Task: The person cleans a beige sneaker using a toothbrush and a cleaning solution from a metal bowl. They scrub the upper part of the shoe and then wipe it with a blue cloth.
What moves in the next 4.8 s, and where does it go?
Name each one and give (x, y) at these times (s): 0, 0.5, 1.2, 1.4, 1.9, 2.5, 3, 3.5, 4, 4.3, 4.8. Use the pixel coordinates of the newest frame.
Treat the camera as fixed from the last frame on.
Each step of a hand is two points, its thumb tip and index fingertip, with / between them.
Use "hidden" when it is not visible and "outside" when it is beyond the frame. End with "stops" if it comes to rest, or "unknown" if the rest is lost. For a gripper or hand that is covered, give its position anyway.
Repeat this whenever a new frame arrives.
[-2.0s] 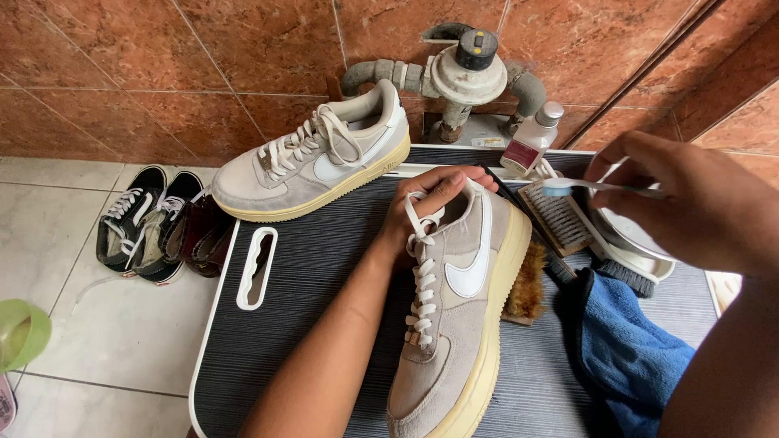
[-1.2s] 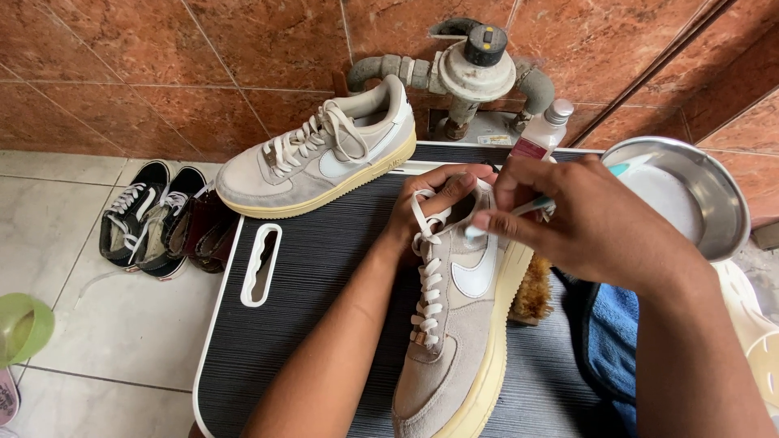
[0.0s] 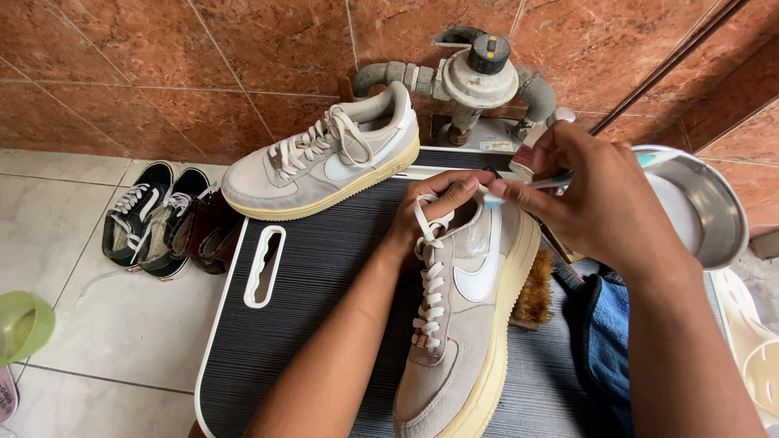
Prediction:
white and teal toothbrush: (577, 178) (569, 182) (551, 191) (538, 201) (535, 210) (558, 194) (566, 183) (564, 176) (545, 186) (536, 197) (557, 179)
right hand: (493, 190)/(535, 172) (492, 211)/(538, 192) (472, 220)/(512, 195) (458, 242)/(503, 217) (457, 257)/(504, 229) (480, 227)/(523, 204) (483, 200)/(516, 162) (486, 214)/(527, 196) (480, 224)/(519, 207) (473, 254)/(503, 224) (485, 232)/(520, 205)

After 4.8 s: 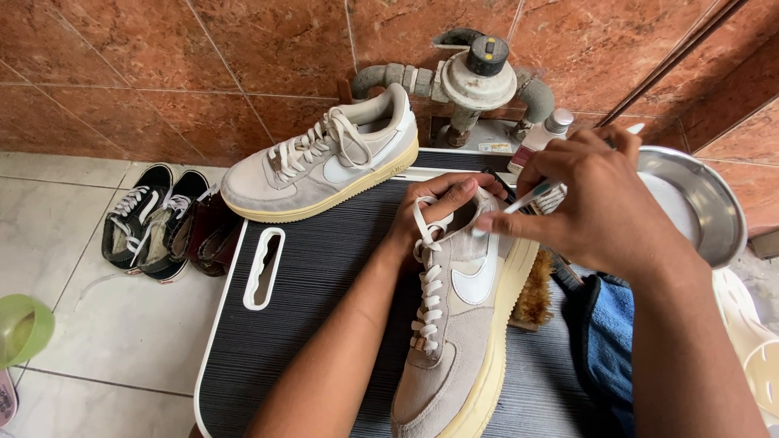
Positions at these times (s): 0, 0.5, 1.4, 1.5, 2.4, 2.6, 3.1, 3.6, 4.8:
white and teal toothbrush: (556, 180) (515, 203) (538, 209) (557, 189) (550, 194) (554, 196) (562, 188) (553, 205) (577, 190)
right hand: (484, 232)/(519, 206) (450, 265)/(485, 232) (472, 267)/(507, 241) (483, 237)/(522, 212) (475, 238)/(510, 219) (481, 222)/(525, 218) (478, 209)/(526, 204) (479, 238)/(519, 239) (493, 206)/(522, 169)

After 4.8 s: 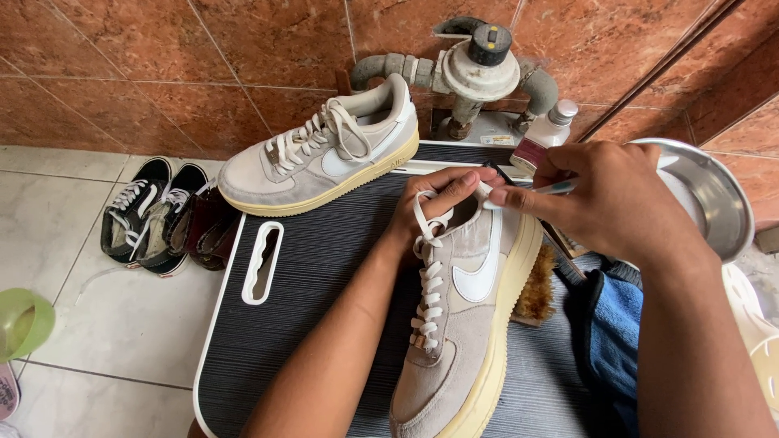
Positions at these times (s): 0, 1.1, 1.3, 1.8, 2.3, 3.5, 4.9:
white and teal toothbrush: (579, 183) (574, 178) (541, 206) (536, 194) (565, 181) (567, 181) (673, 207)
right hand: (494, 200)/(523, 161) (496, 196)/(528, 167) (469, 254)/(508, 235) (454, 249)/(510, 204) (479, 223)/(538, 176) (484, 207)/(553, 174) (667, 207)/(664, 201)

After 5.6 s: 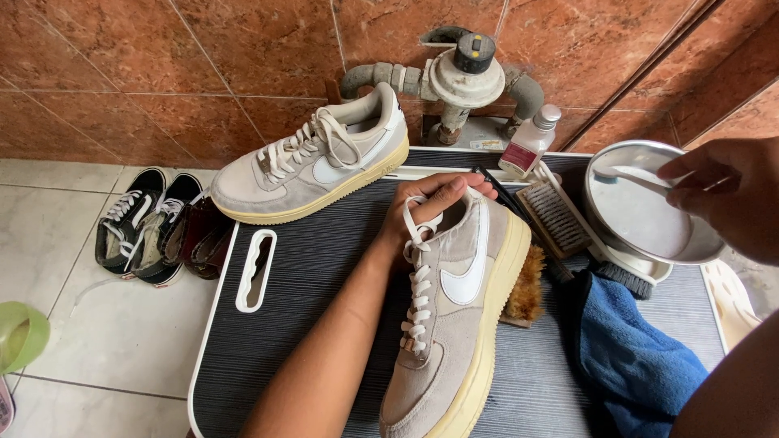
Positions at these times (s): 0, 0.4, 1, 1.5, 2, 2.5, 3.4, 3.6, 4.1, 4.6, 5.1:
white and teal toothbrush: (667, 191) (553, 218) (553, 211) (570, 181) (548, 198) (552, 186) (525, 209) (535, 202) (555, 185) (549, 185) (568, 176)
right hand: (669, 197)/(662, 176) (533, 224)/(518, 221) (485, 240)/(515, 229) (489, 205)/(518, 174) (478, 240)/(516, 222) (474, 216)/(533, 199) (452, 260)/(502, 221) (459, 243)/(510, 202) (481, 220)/(533, 180) (474, 222)/(527, 186) (478, 197)/(539, 161)

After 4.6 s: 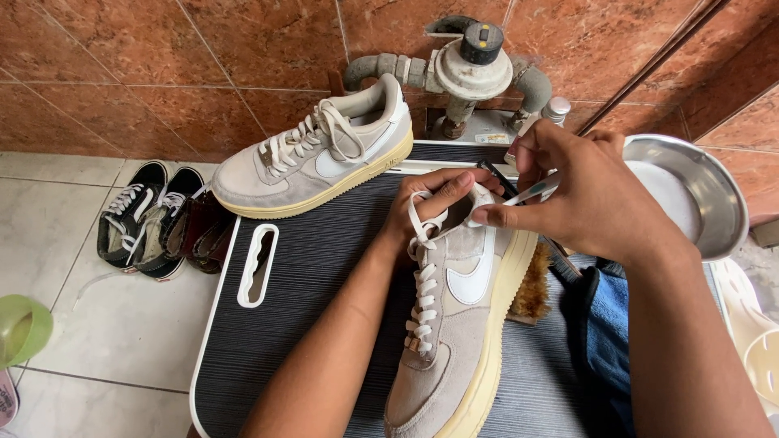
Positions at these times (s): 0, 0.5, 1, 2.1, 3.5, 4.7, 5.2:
white and teal toothbrush: (555, 181) (575, 172) (550, 194) (547, 188) (551, 198) (552, 194) (583, 169)
right hand: (478, 218)/(533, 182) (482, 193)/(545, 156) (481, 240)/(524, 194) (466, 238)/(521, 191) (475, 245)/(527, 202) (474, 247)/(524, 200) (486, 186)/(555, 166)

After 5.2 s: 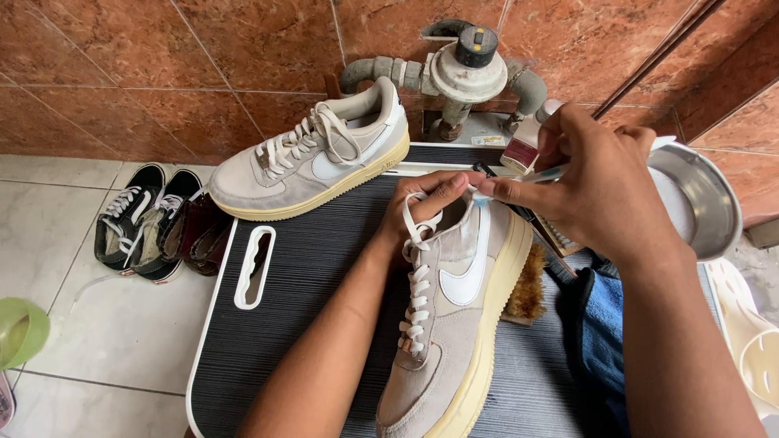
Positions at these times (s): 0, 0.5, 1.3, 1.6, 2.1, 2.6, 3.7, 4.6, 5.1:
beige Nike sneaker: (453, 316) (450, 316) (451, 315) (448, 314) (448, 315) (439, 312) (437, 310) (443, 307) (445, 308)
white and teal toothbrush: (575, 169) (523, 202) (546, 185) (571, 173) (686, 186) (679, 194) (583, 310) (557, 326) (613, 254)
left hand: (462, 181)/(480, 178) (462, 181)/(478, 183) (462, 179)/(484, 185) (458, 178)/(480, 183) (445, 203)/(479, 184) (440, 206)/(467, 188) (445, 197)/(480, 184) stops
right hand: (479, 187)/(548, 166) (454, 253)/(501, 208) (469, 209)/(533, 184) (497, 189)/(552, 176) (710, 196)/(688, 174) (684, 199)/(673, 182) (515, 209)/(549, 211) (558, 280)/(580, 289) (619, 241)/(648, 225)

